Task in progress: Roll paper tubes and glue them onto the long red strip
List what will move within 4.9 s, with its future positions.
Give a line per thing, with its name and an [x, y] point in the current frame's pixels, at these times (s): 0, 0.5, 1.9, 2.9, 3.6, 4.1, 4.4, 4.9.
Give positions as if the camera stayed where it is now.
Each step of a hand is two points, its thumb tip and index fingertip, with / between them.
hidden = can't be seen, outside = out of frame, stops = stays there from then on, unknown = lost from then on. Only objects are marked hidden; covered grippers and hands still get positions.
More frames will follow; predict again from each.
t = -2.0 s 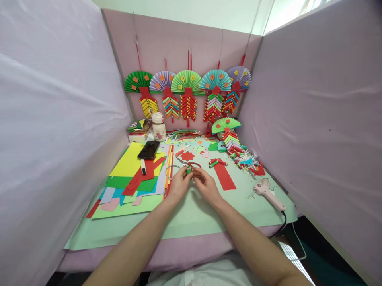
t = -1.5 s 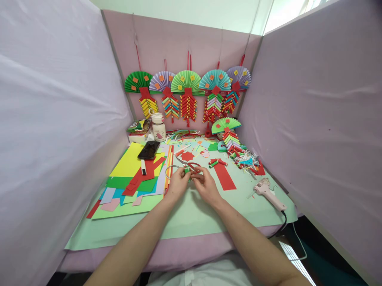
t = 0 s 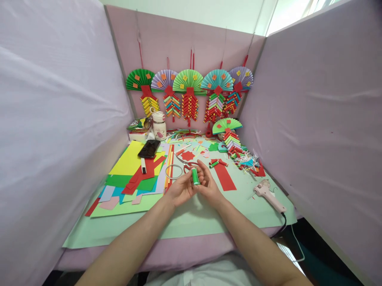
thin white tape backing strip: hidden hidden hidden hidden hidden hidden [195, 178] [225, 162]
left hand: [193, 170]/[199, 170] [195, 178]/[198, 174] [196, 178]/[195, 177] [194, 182]/[196, 179] [194, 182]/[196, 181] [195, 183]/[197, 180] [197, 178]/[194, 176] [194, 174]/[192, 172]
right hand: [194, 187]/[197, 161] [193, 190]/[194, 163] [197, 178]/[195, 171] [198, 177]/[197, 176] [198, 177]/[198, 178] [200, 176]/[198, 178] [199, 177]/[197, 180] [230, 161]/[230, 164]

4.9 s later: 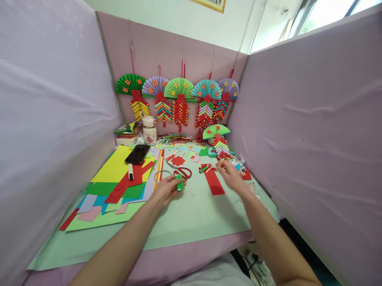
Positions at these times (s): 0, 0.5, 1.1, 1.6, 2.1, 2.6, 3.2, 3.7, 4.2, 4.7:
thin white tape backing strip: [214, 167] [242, 141] hidden hidden hidden hidden hidden hidden hidden hidden
left hand: [183, 180]/[181, 178] [185, 182]/[183, 179] [185, 182]/[186, 179] [185, 183]/[187, 179] [181, 178]/[188, 176] [181, 179]/[185, 177] [184, 181]/[189, 179] [184, 180]/[188, 180] [183, 180]/[188, 179] [182, 178]/[187, 178]
right hand: [218, 166]/[218, 169] [233, 150]/[235, 151] [182, 196]/[184, 166] [183, 197]/[186, 167] [184, 192]/[190, 165] [182, 196]/[188, 166] [184, 197]/[189, 166] [184, 199]/[189, 167] [184, 200]/[187, 169] [183, 196]/[186, 169]

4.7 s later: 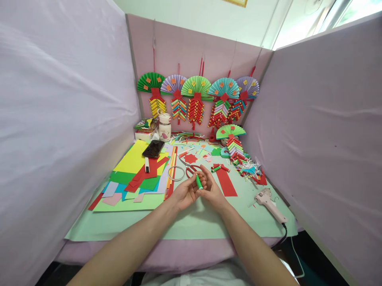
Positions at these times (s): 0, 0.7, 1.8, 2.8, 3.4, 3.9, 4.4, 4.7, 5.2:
green paper tube: [199, 182] [199, 183] [199, 185] [200, 186] [199, 185] [202, 193] [202, 194] [201, 186] [202, 181]
white rolling stick: hidden hidden hidden hidden hidden hidden hidden [210, 150] [230, 187]
left hand: [196, 175]/[201, 175] [196, 176]/[200, 175] [199, 178]/[201, 177] [199, 176]/[202, 178] [198, 177]/[201, 177] [204, 185]/[203, 186] [204, 185]/[201, 182] [199, 180]/[195, 179] [197, 178]/[194, 178]
right hand: [198, 192]/[201, 166] [198, 193]/[200, 168] [195, 196]/[202, 166] [197, 200]/[201, 167] [201, 189]/[203, 165] [179, 148]/[180, 148] [179, 149]/[179, 149] [214, 150]/[216, 146] [243, 190]/[245, 187]

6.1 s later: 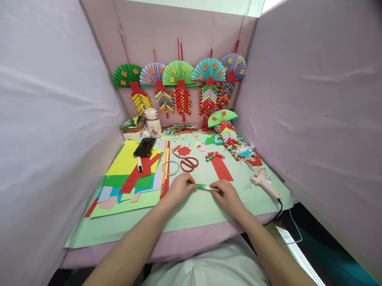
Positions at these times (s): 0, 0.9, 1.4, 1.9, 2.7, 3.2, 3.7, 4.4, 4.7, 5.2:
green paper tube: [201, 187] [198, 187] [197, 186] [198, 181] [198, 180] [195, 184] [193, 186] [193, 177] [193, 180] [194, 181]
white rolling stick: [210, 189] [206, 188] [206, 187] [206, 183] [205, 181] [203, 185] [202, 186] [201, 178] [200, 179] [200, 181]
left hand: [197, 186]/[195, 186] [192, 185]/[194, 188] [189, 185]/[193, 176] [190, 180]/[194, 182] [193, 179]/[197, 175] [190, 186]/[191, 180] [183, 185]/[188, 180] [184, 177]/[189, 172] [191, 181]/[194, 176] [191, 182]/[192, 181]
right hand: [214, 190]/[210, 189] [210, 188]/[207, 190] [211, 187]/[208, 189] [210, 182]/[208, 184] [209, 180]/[206, 181] [206, 184]/[203, 186] [206, 185]/[203, 187] [205, 177]/[203, 180] [204, 179]/[202, 181] [203, 181]/[201, 182]

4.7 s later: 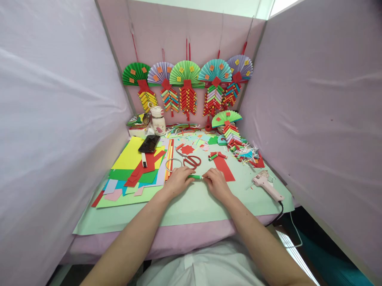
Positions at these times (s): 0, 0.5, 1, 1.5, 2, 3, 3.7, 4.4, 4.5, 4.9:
green paper tube: [195, 177] [196, 179] [195, 181] [192, 180] [192, 175] [162, 157] [206, 174] [229, 179] [226, 175] [211, 163]
white rolling stick: [202, 177] [202, 179] [202, 182] [201, 181] [200, 176] [183, 156] [179, 156] stops
pink hot glue gun: [264, 184] [264, 184] [264, 184] [264, 184] [264, 184] [264, 184] [264, 184] [264, 182] [264, 183] [252, 168]
left hand: [194, 179]/[196, 174] [193, 179]/[194, 178] [191, 182]/[193, 175] [183, 179]/[182, 182] [183, 174]/[184, 176] [159, 153]/[159, 155] [210, 177]/[209, 178] [231, 181]/[231, 184] [228, 176]/[228, 178] [215, 163]/[213, 163]
right hand: [206, 178]/[203, 179] [205, 179]/[202, 180] [205, 182]/[203, 184] [204, 182]/[203, 183] [204, 176]/[203, 178] [189, 163]/[190, 164] [243, 175]/[240, 174] [265, 187]/[267, 184] [266, 185]/[266, 183] [253, 173]/[249, 179]

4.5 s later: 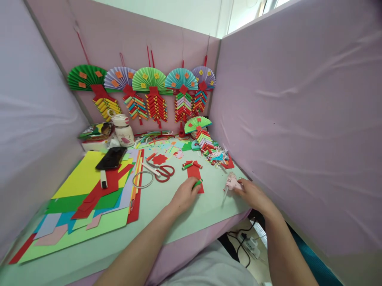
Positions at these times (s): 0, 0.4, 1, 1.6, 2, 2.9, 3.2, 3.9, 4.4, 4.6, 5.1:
green paper tube: [198, 184] [182, 173] [188, 174] stops
pink hot glue gun: [233, 184] [221, 173] [210, 178] [211, 177] [211, 177] [211, 177] [211, 177] [211, 177] [210, 178] [210, 178] [231, 179]
left hand: [200, 185]/[201, 186] [186, 173]/[185, 173] [188, 177]/[189, 173] stops
right hand: [235, 187]/[236, 184] [221, 178]/[219, 184] [209, 185]/[204, 187] [210, 184]/[206, 188] [210, 184]/[207, 191] unknown

